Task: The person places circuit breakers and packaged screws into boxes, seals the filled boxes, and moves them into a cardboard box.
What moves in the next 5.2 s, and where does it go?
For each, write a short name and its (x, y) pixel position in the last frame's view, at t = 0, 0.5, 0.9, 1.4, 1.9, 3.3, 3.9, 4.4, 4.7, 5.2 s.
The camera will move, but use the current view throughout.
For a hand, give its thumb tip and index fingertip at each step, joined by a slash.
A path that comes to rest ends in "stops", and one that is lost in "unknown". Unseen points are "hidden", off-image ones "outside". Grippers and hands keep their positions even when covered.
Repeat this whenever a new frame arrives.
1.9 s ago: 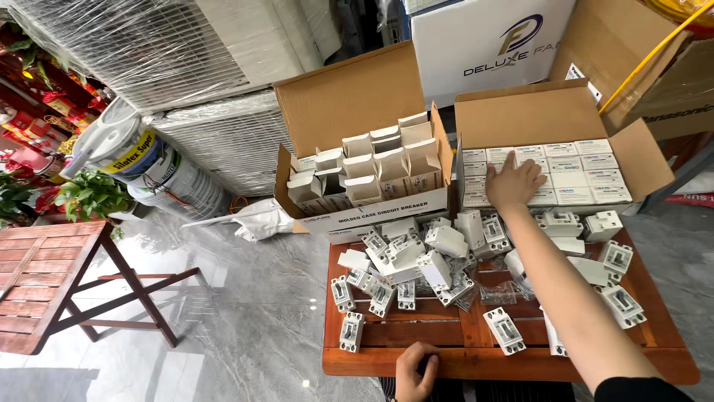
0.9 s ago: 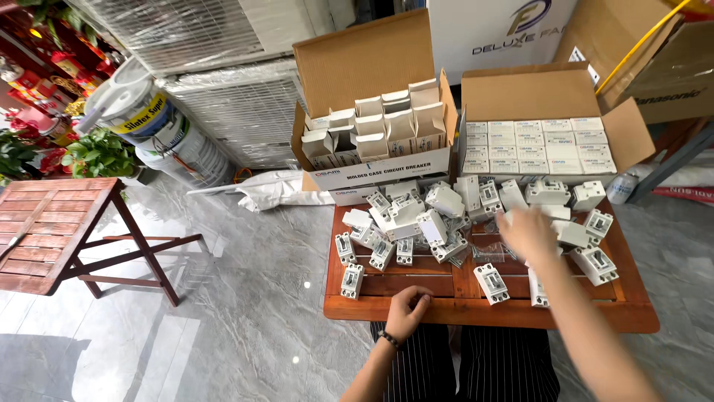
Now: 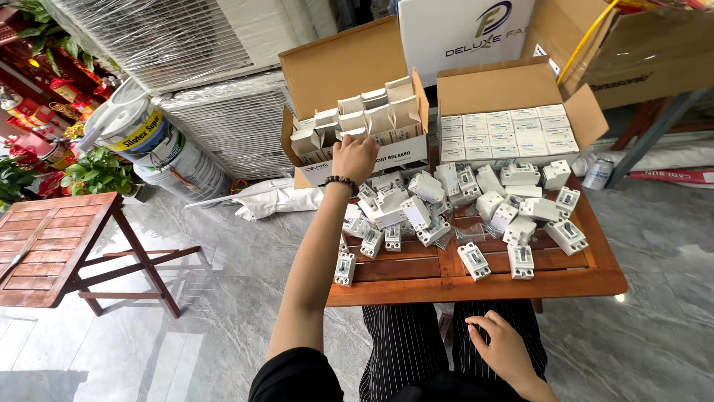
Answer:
small white product box: (354, 127) (347, 124) (379, 160) (412, 240) (419, 256) (407, 260) stops
white circuit breaker: (473, 261) (473, 261) (473, 261) (473, 261) (473, 261) (450, 275) (449, 283) (452, 273) (457, 276) (461, 280)
left hand: (378, 146)/(371, 146) (367, 140)/(365, 130) (384, 171)/(383, 164) (424, 252)/(433, 248) (411, 252)/(412, 242) (449, 295)/(429, 247) (439, 278)/(443, 266) (427, 276)/(441, 256) (448, 290)/(448, 262) (452, 290)/(453, 265)
right hand: (469, 327)/(465, 320) (474, 335)/(469, 328) (456, 332)/(452, 326) (430, 283)/(439, 262) (435, 281)/(435, 265) (454, 289)/(456, 257) (446, 293)/(445, 263) (455, 288)/(454, 253) (445, 291)/(455, 250) (453, 275)/(461, 264)

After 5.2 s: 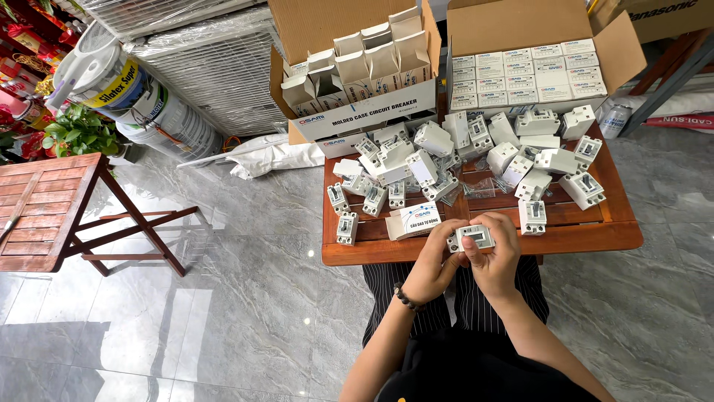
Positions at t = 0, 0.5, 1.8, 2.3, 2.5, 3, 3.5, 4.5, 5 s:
white circuit breaker: (471, 238) (473, 241) (458, 235) (460, 240) (458, 241) (456, 232) (457, 230) (458, 231) (436, 244)
left hand: (462, 250)/(464, 223) (467, 253)/(467, 226) (443, 247)/(439, 215) (439, 237)/(443, 230) (433, 233)/(444, 224) (432, 242)/(429, 208) (451, 249)/(431, 215) (451, 245)/(441, 232) (404, 240)/(423, 216)
right hand: (465, 235)/(472, 222) (474, 237)/(473, 220) (484, 234)/(478, 223) (485, 233)/(476, 223) (483, 237)/(475, 224) (477, 246)/(481, 218) (487, 234)/(477, 220) (466, 250)/(475, 219) (448, 259)/(452, 225)

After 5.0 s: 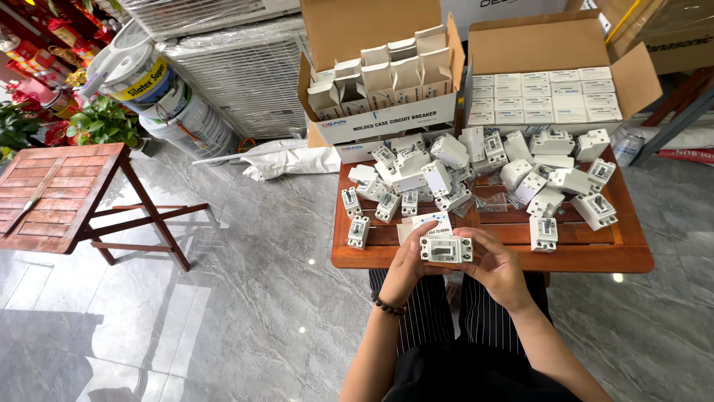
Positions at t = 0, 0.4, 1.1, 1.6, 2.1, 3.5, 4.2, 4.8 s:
small white product box: (428, 226) (428, 226) (428, 226) (427, 224) (424, 226) (475, 231) stops
white circuit breaker: (446, 249) (440, 250) (423, 258) (383, 237) (385, 243) (457, 220) (473, 224) (474, 230)
left hand: (416, 242)/(435, 221) (430, 262)/(427, 224) (435, 272)/(417, 240) (395, 239)/(374, 237) (397, 244)/(375, 246) (464, 225)/(444, 214) (483, 238)/(469, 214) (474, 239)/(471, 227)
right hand: (457, 264)/(463, 232) (453, 262)/(456, 233) (434, 242)/(428, 237) (427, 245)/(428, 227) (410, 233)/(431, 227) (460, 239)/(478, 218) (456, 246)/(484, 217) (465, 245)/(481, 225)

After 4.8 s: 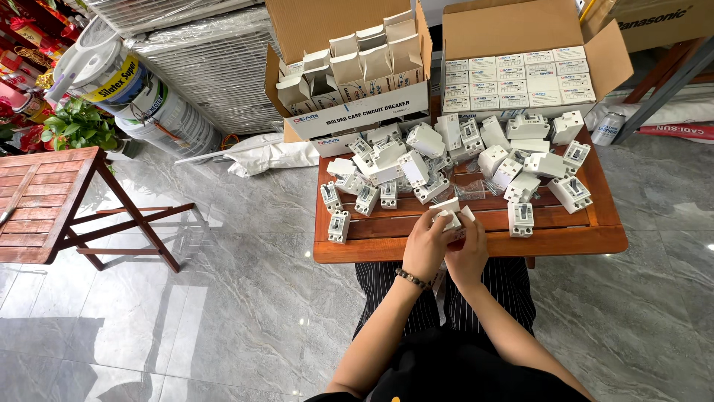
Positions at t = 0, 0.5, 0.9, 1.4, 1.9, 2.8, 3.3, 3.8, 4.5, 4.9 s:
small white product box: (453, 223) (450, 222) (440, 219) (417, 213) stops
white circuit breaker: (451, 221) (448, 225) (438, 219) (428, 215) (417, 211) (417, 211) hidden hidden hidden hidden
small clear bag of screws: (470, 191) (470, 191) (470, 191) (470, 191) (467, 197) (445, 237) (438, 230) (448, 232) (451, 223) (445, 234)
left hand: (453, 230)/(449, 218) (452, 236)/(450, 226) (423, 233)/(436, 218) (411, 228)/(418, 207) (402, 236)/(400, 214) (439, 239)/(440, 237) (429, 225)/(428, 217) (451, 243)/(444, 230) (438, 236)/(448, 239) (438, 242)/(434, 233)
right hand: (445, 236)/(460, 215) (447, 238)/(475, 209) (428, 242)/(470, 210) (443, 238)/(446, 204) (445, 212)/(456, 204) (461, 237)/(455, 233) (450, 246)/(458, 232) (452, 247)/(464, 238) (446, 246)/(447, 234) (457, 243)/(449, 240)

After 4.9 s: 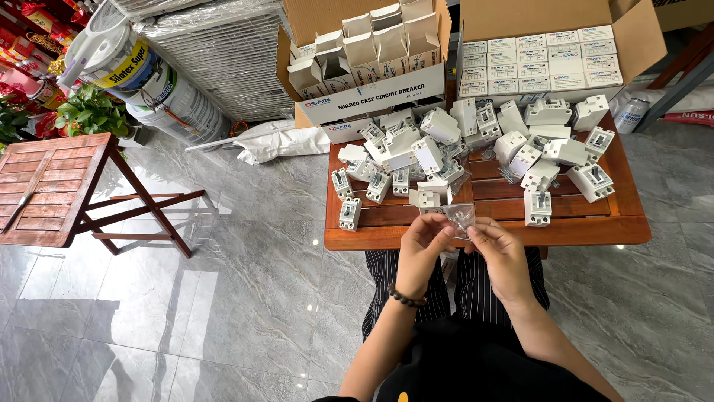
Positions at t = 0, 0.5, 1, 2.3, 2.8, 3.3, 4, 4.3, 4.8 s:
small clear bag of screws: (459, 219) (445, 223) (445, 230) (438, 199) hidden hidden hidden hidden hidden
left hand: (452, 227)/(447, 219) (443, 225)/(446, 223) (441, 229)/(441, 226) (431, 198)/(435, 195) (445, 214)/(441, 189) (399, 205)/(382, 191) (417, 197)/(401, 175) (420, 202)/(429, 190) (418, 203)/(427, 194)
right hand: (470, 228)/(462, 226) (456, 236)/(454, 225) (458, 238)/(459, 227) (443, 195)/(450, 189) (445, 194)/(448, 192) (448, 190)/(446, 191) (437, 195)/(442, 177) (443, 197)/(439, 185) (440, 200)/(438, 190)

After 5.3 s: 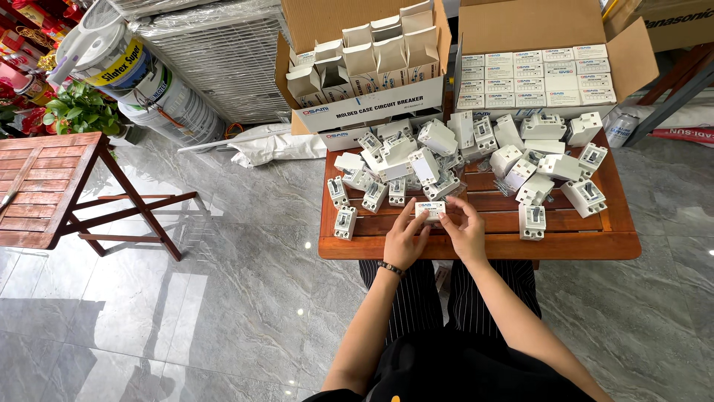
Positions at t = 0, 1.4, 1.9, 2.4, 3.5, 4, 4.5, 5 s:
small white product box: (431, 212) (403, 60) (418, 56) (427, 66) (460, 54) (602, 54) (612, 70) (623, 60)
cardboard carton of open small boxes: (365, 66) (365, 66) (365, 66) (365, 66) (391, 36) (528, 21) (537, 45) (545, 42)
left hand: (426, 226)/(428, 211) (399, 61)/(402, 33) (414, 47)/(421, 30) (427, 91)/(418, 65) (416, 83)/(421, 81) (537, 67)/(544, 73) (553, 90)/(557, 95) (573, 86)/(590, 67)
right hand: (441, 213)/(445, 199) (430, 236)/(430, 218) (429, 238)/(425, 229) (428, 239)/(424, 234) (428, 240)/(425, 238) (428, 241)/(427, 239) (432, 238)/(442, 242) (433, 240)/(439, 245)

